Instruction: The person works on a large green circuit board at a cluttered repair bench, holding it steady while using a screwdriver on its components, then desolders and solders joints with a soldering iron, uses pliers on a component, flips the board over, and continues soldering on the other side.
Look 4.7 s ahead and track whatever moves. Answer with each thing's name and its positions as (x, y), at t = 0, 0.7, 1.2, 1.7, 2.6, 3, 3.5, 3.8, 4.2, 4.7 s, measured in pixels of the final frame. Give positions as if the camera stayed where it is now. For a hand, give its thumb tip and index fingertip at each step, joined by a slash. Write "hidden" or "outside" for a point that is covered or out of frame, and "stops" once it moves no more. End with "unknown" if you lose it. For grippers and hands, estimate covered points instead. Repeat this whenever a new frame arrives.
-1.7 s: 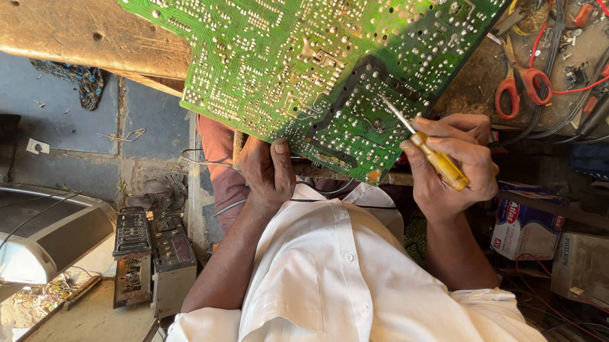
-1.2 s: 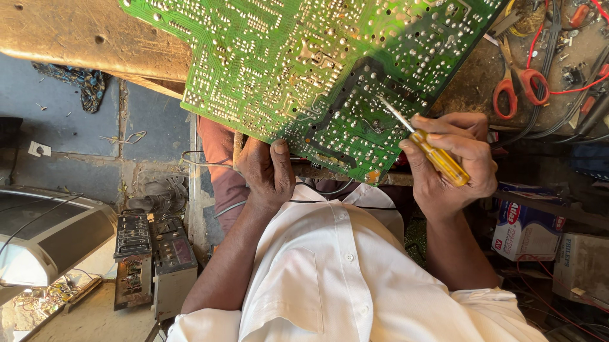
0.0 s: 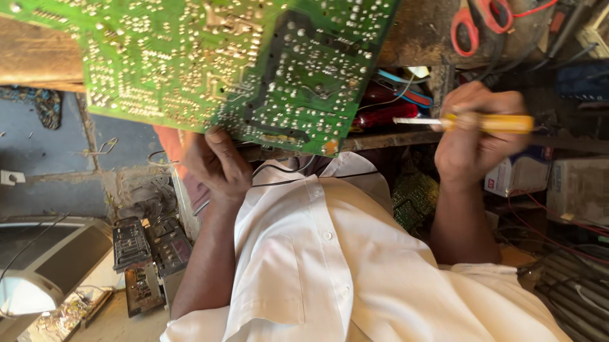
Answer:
large green circuit board: (224, 43) (214, 29) (216, 28) (218, 4) (233, 11) (224, 2) (220, 4) (220, 4) (222, 5) (239, 19)
yellow-handled screwdriver: (466, 123) (387, 94) stops
soldering iron: (569, 33) (591, 36) (601, 37) (593, 99) (584, 224) (595, 118) (560, 17) (552, 13) outside outside
left hand: (212, 130)/(204, 102) (203, 129)/(201, 114) (207, 130)/(210, 109) (209, 128)/(212, 115) (218, 127)/(226, 112) (218, 130)/(226, 122) (219, 132)/(228, 128) (219, 135)/(227, 129) (221, 134)/(228, 128) (226, 125)/(227, 109)
right hand: (448, 108)/(459, 104) (551, 50)/(578, 39) (584, 39)/outside outside outside outside (597, 27)/(607, 19) (588, 23)/(598, 14) (593, 16)/(602, 1) outside

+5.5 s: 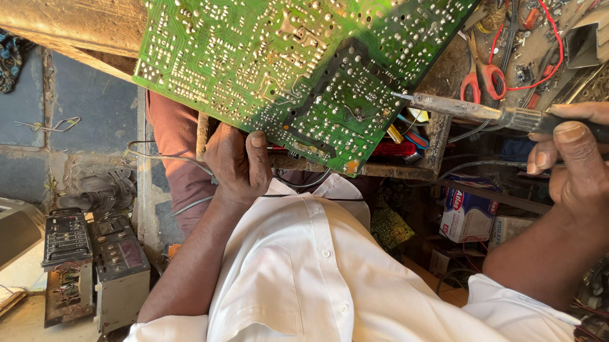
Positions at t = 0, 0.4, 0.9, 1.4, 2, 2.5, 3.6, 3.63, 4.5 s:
soldering iron: (509, 117) (507, 114) (510, 115) (510, 118) (497, 136) (496, 139) (492, 143) stops
right hand: (567, 127)/(561, 122) (570, 126)/(568, 118) (578, 141)/(576, 126) (577, 143)/(575, 134) (537, 165)/(547, 157) (535, 171)/(542, 163) (532, 174)/(536, 171) (532, 173)/(536, 171) (531, 173)/(530, 174)

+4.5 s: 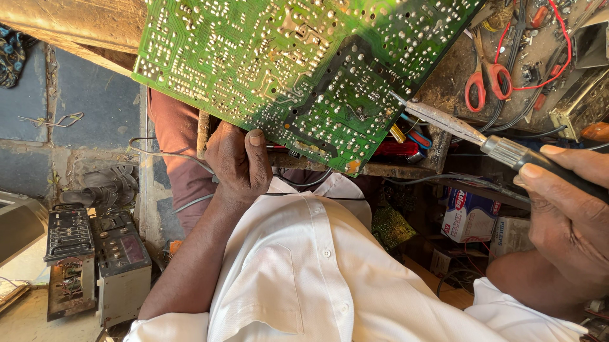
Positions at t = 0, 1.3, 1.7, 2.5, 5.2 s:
large green circuit board: (296, 41) (297, 40) (297, 40) (295, 40) (225, 30)
left hand: (254, 128)/(256, 123) (256, 128)/(256, 125) (258, 129)/(257, 123) (255, 127)/(257, 123) (288, 67)/(278, 68)
right hand: (534, 175)/(533, 176) (527, 177)/(544, 173) (518, 172)/(537, 169) (515, 226)/(511, 178) unknown

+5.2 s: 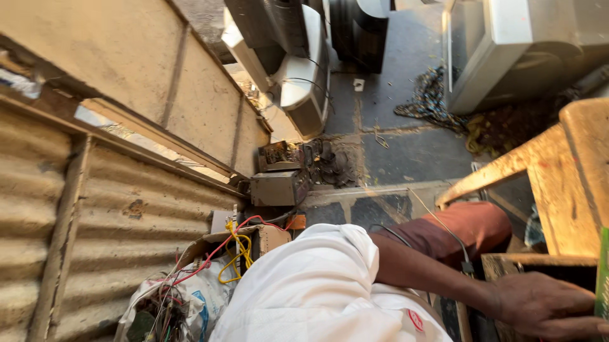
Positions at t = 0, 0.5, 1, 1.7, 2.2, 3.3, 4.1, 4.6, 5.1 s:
large green circuit board: (603, 274) outside outside outside outside outside outside outside outside
left hand: outside/(583, 321) (551, 333)/(534, 318) (548, 323)/(545, 317) (548, 326)/(551, 318) (545, 324)/(551, 314) (547, 324)/(553, 316) (550, 322)/(549, 318) stops

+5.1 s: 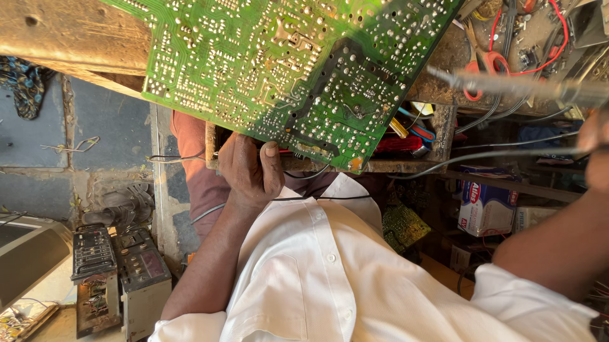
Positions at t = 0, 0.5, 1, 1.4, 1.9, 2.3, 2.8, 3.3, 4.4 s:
soldering iron: (533, 89) (508, 134) (494, 137) (485, 147) (487, 147) (490, 145) (488, 143) stops
right hand: outside/(598, 104) (556, 158)/(567, 152) (523, 155)/(542, 147) (510, 175)/(533, 170) (516, 175)/(531, 170) (518, 175)/(535, 169) (522, 174)/(536, 167) (517, 174)/(532, 165) (503, 179)/(518, 165)

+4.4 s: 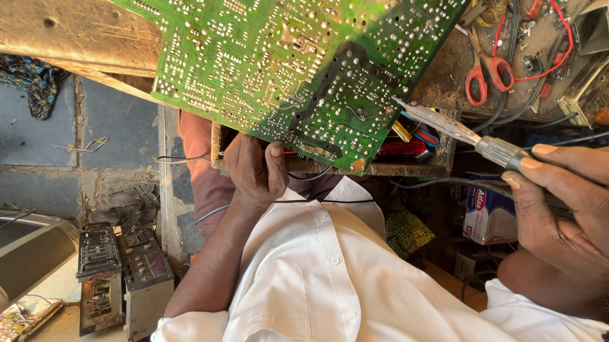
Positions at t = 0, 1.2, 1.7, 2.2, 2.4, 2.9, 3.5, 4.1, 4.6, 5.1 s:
large green circuit board: (297, 49) (302, 51) (283, 44) (276, 57) (276, 57) (295, 49) (296, 47) (286, 58) (293, 53) (301, 46)
soldering iron: (488, 146) (511, 86) outside outside (602, 91) (577, 74) stops
blue-handled pliers: (424, 135) (424, 135) (424, 135) (424, 135) (424, 135) (424, 135) (429, 135) (477, 144) (494, 166) (389, 217)
left hand: (276, 140)/(269, 125) (278, 140)/(270, 127) (269, 147)/(266, 128) (265, 142)/(264, 125) (267, 143)/(266, 122) (272, 135)/(270, 124) (275, 137)/(273, 125) (272, 138)/(269, 125) (274, 137)/(272, 127) (312, 187)/(296, 159)
right hand: (507, 183)/(522, 168) outside/(604, 100) outside unknown

